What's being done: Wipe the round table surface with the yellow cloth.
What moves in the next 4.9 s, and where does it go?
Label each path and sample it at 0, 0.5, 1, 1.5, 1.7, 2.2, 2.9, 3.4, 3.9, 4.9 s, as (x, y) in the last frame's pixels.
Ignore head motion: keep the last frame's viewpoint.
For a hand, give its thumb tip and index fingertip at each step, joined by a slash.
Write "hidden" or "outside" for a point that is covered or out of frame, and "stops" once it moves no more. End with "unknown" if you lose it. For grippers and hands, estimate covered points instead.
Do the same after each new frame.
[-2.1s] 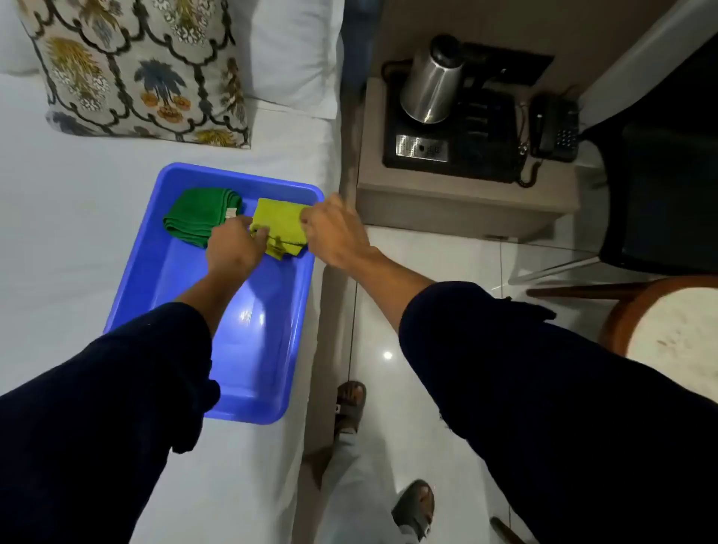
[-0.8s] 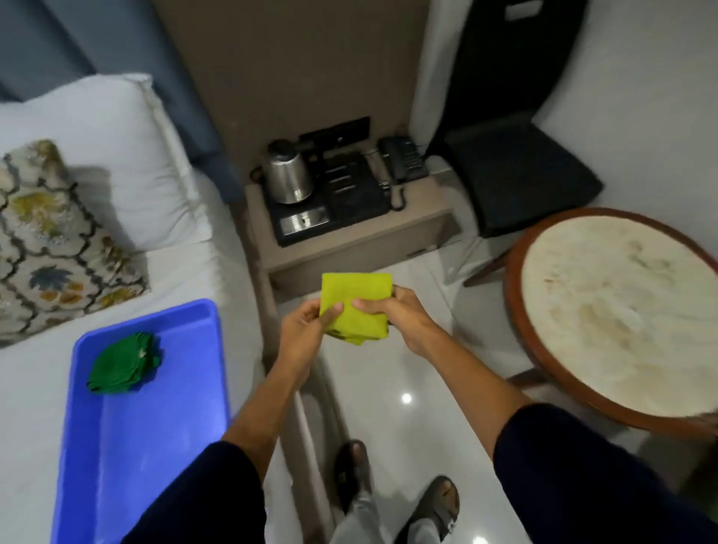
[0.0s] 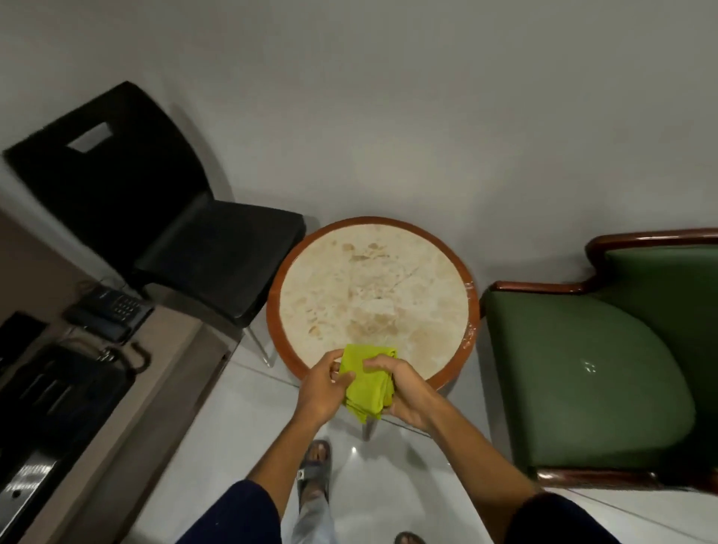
yellow cloth: (368, 380) (406, 364) (428, 363) (430, 377) (467, 341) (463, 344) (465, 316) (475, 294) (455, 298) (436, 245)
left hand: (353, 374)/(348, 354) (373, 337)/(372, 319) (372, 341)/(371, 319) (371, 342)/(371, 317) (371, 342)/(372, 317) (371, 341)/(370, 318) (371, 341)/(368, 324) (383, 304)/(374, 287) stops
right hand: (362, 362)/(348, 362) (374, 379)/(400, 351) (410, 358)/(430, 346) (414, 371)/(433, 361) (449, 335)/(469, 327) (443, 346)/(462, 334) (444, 317)/(465, 304) (458, 294)/(480, 283) (437, 303)/(450, 286) (420, 250)/(430, 237)

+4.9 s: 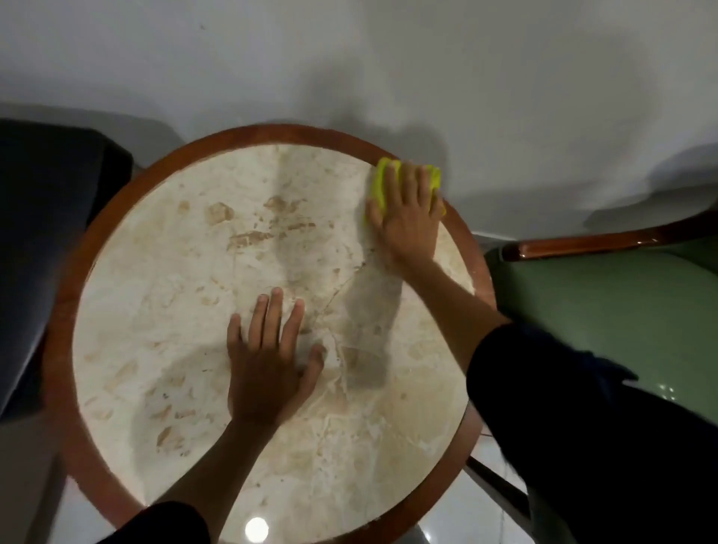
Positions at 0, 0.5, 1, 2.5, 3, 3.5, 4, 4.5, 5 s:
yellow cloth: (406, 188) (341, 142) (331, 223) (127, 295) (322, 206) (367, 490) (282, 482) (387, 471) (519, 505)
left hand: (315, 342)/(291, 301) (314, 342)/(291, 301) (302, 342)/(283, 305) (141, 442)/(91, 415) (140, 443)/(88, 414) (141, 446)/(87, 418) (230, 461)/(229, 424) (379, 481)/(345, 464) (533, 513)/(511, 490)
right hand: (373, 203)/(391, 169) (309, 159)/(328, 124) (299, 245)/(312, 203) (105, 333)/(94, 289) (294, 225)/(314, 188) (346, 526)/(346, 472) (253, 529)/(259, 460) (437, 498)/(411, 453) (527, 493)/(512, 482)

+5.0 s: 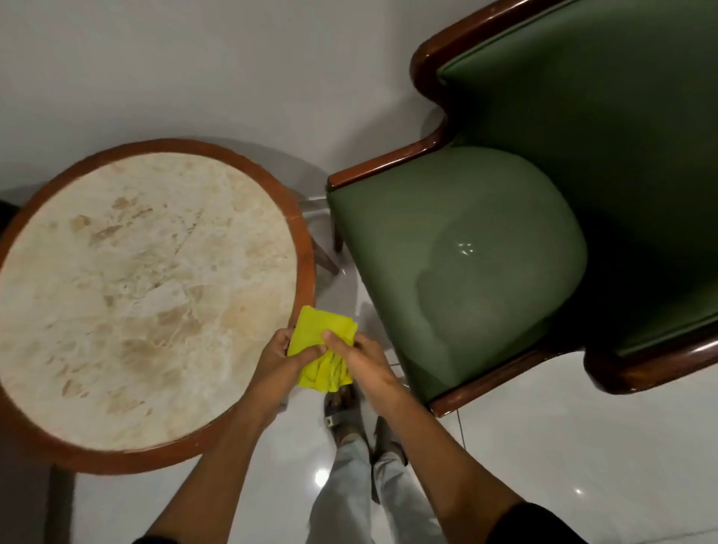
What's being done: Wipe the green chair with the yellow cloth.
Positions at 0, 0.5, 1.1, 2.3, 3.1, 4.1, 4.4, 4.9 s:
yellow cloth: (322, 348) (455, 294) (510, 246) (445, 298) (453, 254) (475, 275) (490, 261) (475, 206)
left hand: (324, 346)/(311, 337) (442, 311)/(436, 310) (409, 252)/(394, 229) (398, 251)/(391, 228) (400, 257)/(389, 230) (420, 262)/(394, 239) (426, 263)/(400, 236) (402, 258)/(381, 228)
right hand: (323, 336)/(330, 340) (468, 286)/(482, 261) (486, 237)/(510, 225) (427, 311)/(431, 283) (429, 266)/(436, 242) (481, 277)/(496, 257) (496, 254)/(513, 222) (449, 212)/(463, 189)

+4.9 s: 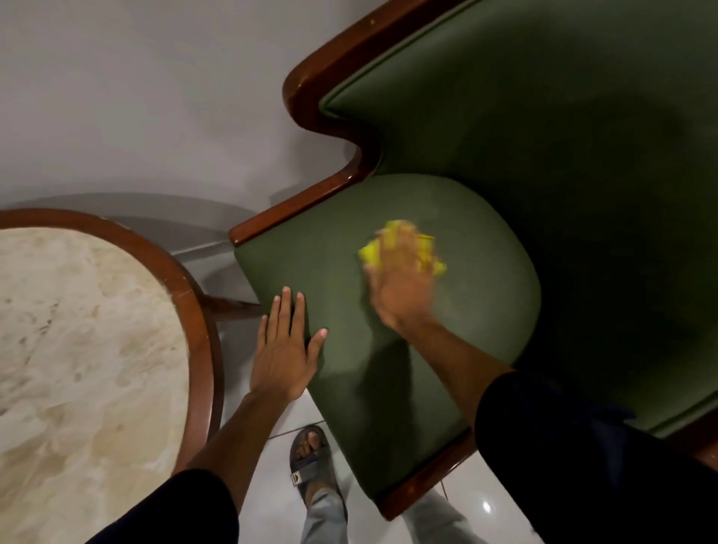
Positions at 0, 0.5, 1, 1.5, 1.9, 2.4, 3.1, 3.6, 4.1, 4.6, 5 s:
yellow cloth: (401, 251) (465, 230) (490, 283) outside (625, 168) (712, 93) (714, 168) outside outside outside (676, 63)
left hand: (321, 328)/(293, 292) (321, 319)/(290, 283) (298, 290)/(292, 252) (447, 189)/(431, 156) (524, 150)/(507, 115) (621, 30)/outside (600, 41)/outside (713, 53)/outside (503, 18)/outside (390, 59)/(353, 2) (399, 53)/outside
right hand: (371, 263)/(386, 232) (440, 235)/(457, 211) (524, 276)/(501, 271) outside (614, 215)/(581, 189) (665, 149)/(641, 109) (679, 210)/(652, 176) outside outside (454, 40)/outside (666, 128)/(624, 83)

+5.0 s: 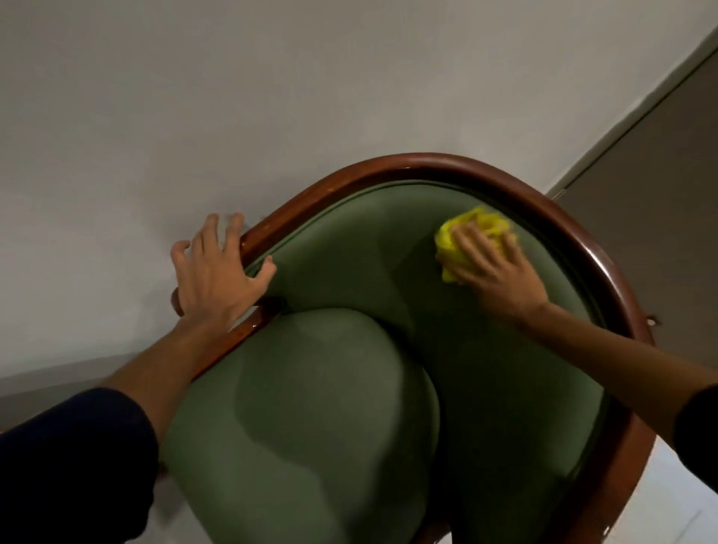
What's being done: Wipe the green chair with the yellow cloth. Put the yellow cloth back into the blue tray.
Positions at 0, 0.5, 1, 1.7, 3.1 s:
yellow cloth: (472, 241) (490, 337) (563, 346) outside hidden
left hand: (271, 258)/(238, 217) (438, 317)/(435, 287) (517, 493)/(477, 455) outside unknown
right hand: (480, 283)/(445, 254) (493, 370)/(463, 340) (564, 395)/(533, 355) outside unknown

